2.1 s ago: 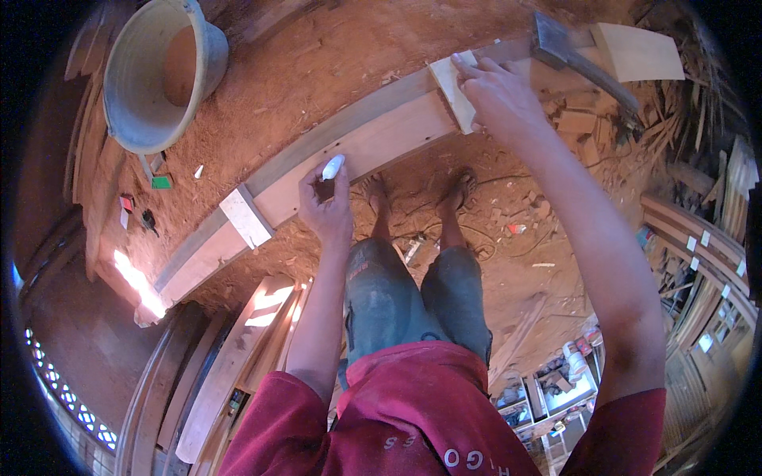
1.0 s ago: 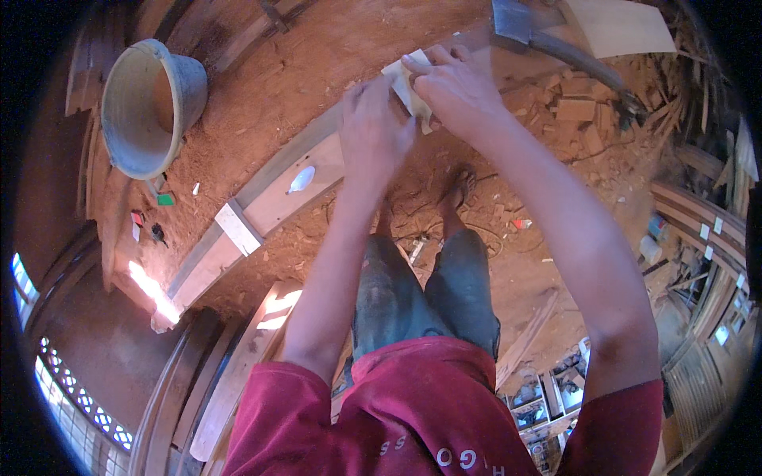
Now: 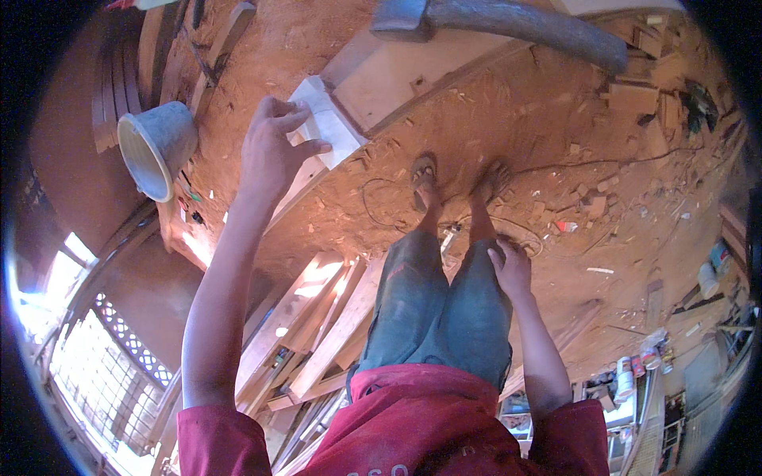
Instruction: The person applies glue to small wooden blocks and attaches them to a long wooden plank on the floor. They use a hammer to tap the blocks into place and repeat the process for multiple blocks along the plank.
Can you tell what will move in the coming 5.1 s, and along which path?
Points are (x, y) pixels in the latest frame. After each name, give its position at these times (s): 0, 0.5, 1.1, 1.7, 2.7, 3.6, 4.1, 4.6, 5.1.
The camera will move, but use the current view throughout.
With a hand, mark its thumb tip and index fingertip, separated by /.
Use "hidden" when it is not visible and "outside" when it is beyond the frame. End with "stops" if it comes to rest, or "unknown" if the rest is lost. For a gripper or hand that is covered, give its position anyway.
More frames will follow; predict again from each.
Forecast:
small pale wooden block: (326, 121) (322, 120) (326, 116) (326, 120) (321, 117) (294, 103) (309, 116) (331, 117) (345, 108)
left hand: (323, 147)/(309, 108) (321, 147)/(302, 107) (321, 136)/(303, 97) (339, 152)/(305, 101) (336, 143)/(306, 91) (302, 132)/(285, 84) (319, 147)/(297, 95) (342, 154)/(315, 97) (360, 148)/(331, 86)
right hand: (489, 251)/(500, 241) (464, 269)/(473, 262) (448, 275)/(458, 268) (441, 279)/(450, 274) (446, 275)/(454, 271) (423, 250)/(428, 247) (447, 250)/(452, 245) (473, 222)/(475, 212) (456, 211)/(457, 201)

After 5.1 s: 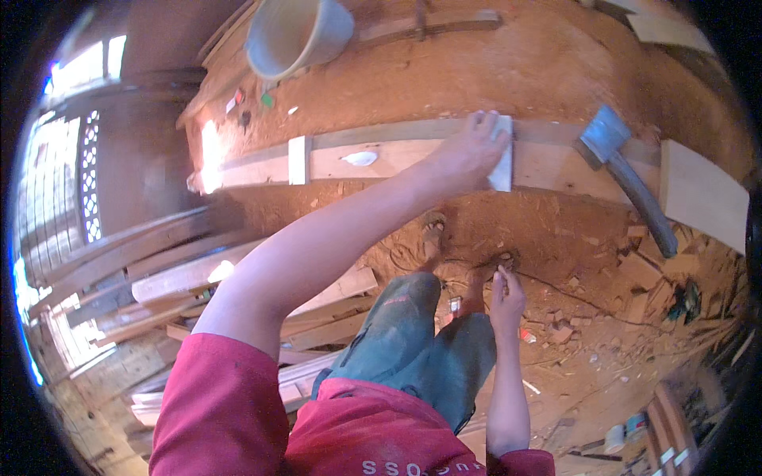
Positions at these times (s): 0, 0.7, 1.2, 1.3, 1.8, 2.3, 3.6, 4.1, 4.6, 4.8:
left hand: (483, 186)/(506, 133) (454, 249)/(454, 193) (365, 260)/(366, 254) (381, 268)/(384, 264) (406, 277)/(414, 276) (396, 270)/(404, 266) (272, 167)/(270, 159) (257, 173)/(262, 172) (264, 170)/(269, 167) (267, 161)/(271, 159)
right hand: (498, 275)/(500, 268) (462, 282)/(468, 276) (295, 165)/(295, 153) (277, 146)/(278, 131) (259, 139)/(277, 117) (260, 137)/(271, 114) (282, 161)/(288, 158) (276, 162)/(282, 156) (279, 163)/(287, 155) (282, 158)/(294, 147)

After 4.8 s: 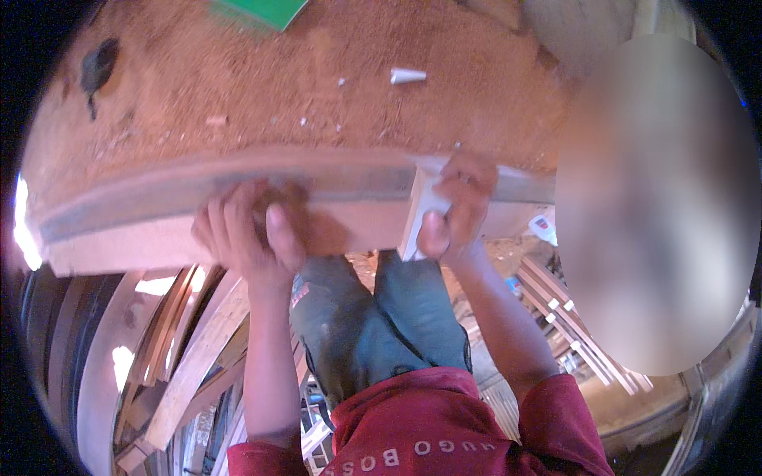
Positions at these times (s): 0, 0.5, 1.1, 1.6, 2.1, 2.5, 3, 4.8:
left hand: (276, 202)/(258, 183) (317, 187)/(292, 164) (445, 156)/(437, 130) (442, 159)/(436, 131) (429, 162)/(431, 133) (434, 158)/(438, 131) (456, 154)/(436, 116) (182, 142)/(182, 116)
right hand: (417, 220)/(438, 188) (487, 292)/(491, 271) (539, 284)/(546, 280) (660, 93)/(656, 67) outside outside (572, 269)/(574, 247) (358, 258)/(399, 209)

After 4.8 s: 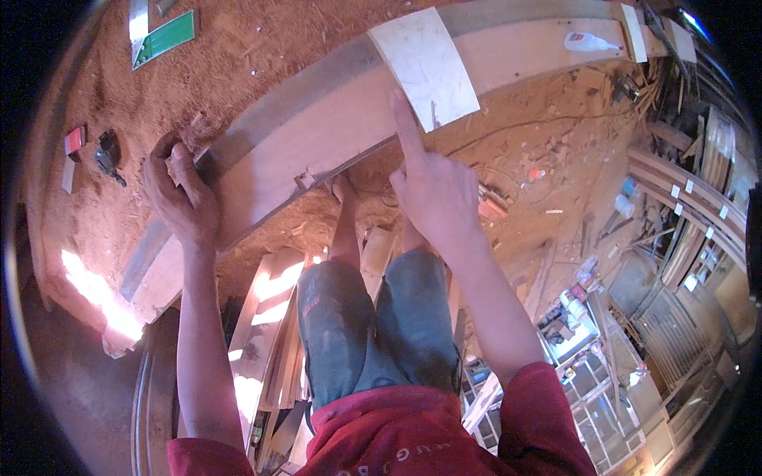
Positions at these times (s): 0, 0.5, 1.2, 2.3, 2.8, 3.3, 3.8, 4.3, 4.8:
left hand: (179, 147)/(177, 135) (183, 145)/(181, 136) (185, 148)/(183, 138) (230, 115)/(210, 115) (225, 117)/(204, 121) (213, 118)/(196, 126) (208, 121)/(192, 127) (211, 118)/(195, 122) (210, 118)/(197, 122)
right hand: (409, 177)/(408, 99) (410, 174)/(408, 93) (395, 206)/(411, 129) unknown

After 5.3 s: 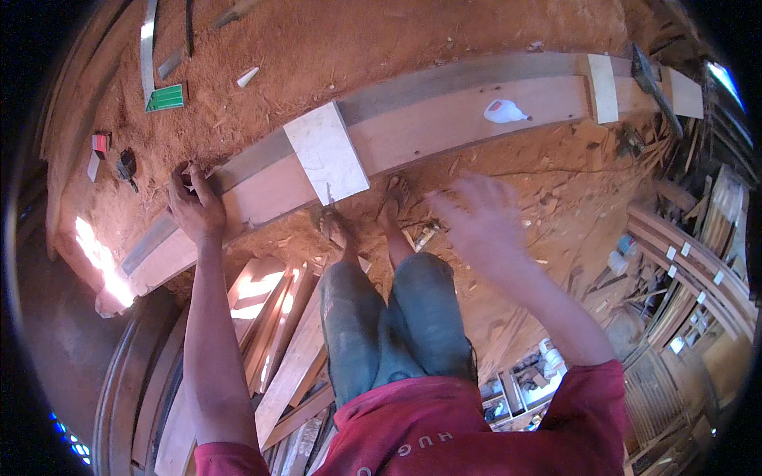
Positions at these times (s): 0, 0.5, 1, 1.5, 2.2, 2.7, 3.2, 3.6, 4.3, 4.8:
small white glue bottle: (505, 112) (521, 118) (549, 59) (237, 53) (124, 80) (107, 122) (135, 107) (197, 125) (205, 198) (201, 224)
left hand: (197, 165)/(189, 161) (197, 162)/(189, 158) (198, 165)/(194, 162) (207, 166)/(195, 164) (230, 161)/(213, 159) (230, 156)/(217, 154) (227, 156)/(214, 154) (184, 185)/(168, 170) (207, 158)/(209, 148) (200, 151)/(199, 142)
right hand: (449, 218)/(443, 184) (506, 118)/(524, 109) (538, 68)/(543, 59) (227, 59)/(237, 43) (118, 89)/(130, 85) (103, 129)/(109, 113) (130, 115)/(141, 106) (191, 122)/(208, 117) (196, 198)/(213, 178) (194, 227)/(207, 208)

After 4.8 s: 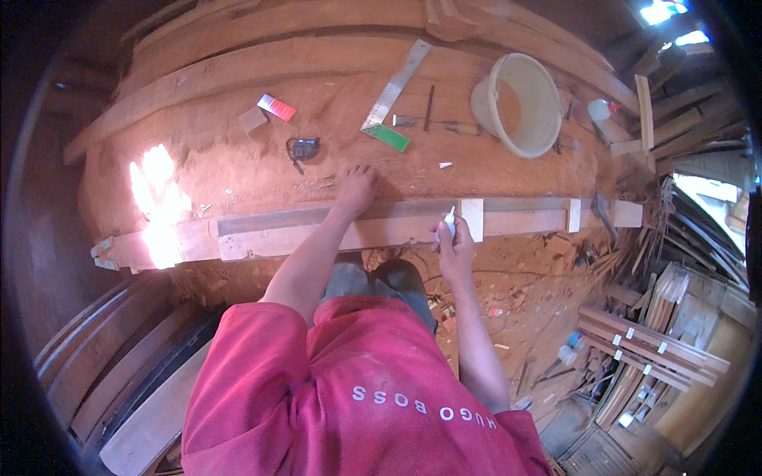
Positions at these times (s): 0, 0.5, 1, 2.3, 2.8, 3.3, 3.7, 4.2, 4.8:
small white glue bottle: (449, 224) (414, 206) (395, 201) (418, 184) (410, 202) (404, 205) (389, 204) (384, 200) (387, 194)
thin wood splinter: hidden (382, 179) (366, 182) (377, 178) (372, 191) (369, 196) (360, 191) (359, 185) (348, 174)
left hand: (376, 182)/(375, 177) (375, 187)/(374, 179) (359, 193)/(355, 177) (365, 196)/(365, 181) (357, 204)/(359, 193) (356, 209)/(358, 197) (358, 203)/(347, 170) (351, 193)/(348, 176) (334, 173)/(336, 162)
right hand: (441, 223)/(440, 219) (407, 210)/(410, 192) (387, 207)/(389, 185) (384, 190)/(384, 184) (396, 210)/(401, 190) (397, 213)/(402, 196) (384, 211)/(390, 197) (384, 209)/(385, 188) (377, 205)/(384, 183)

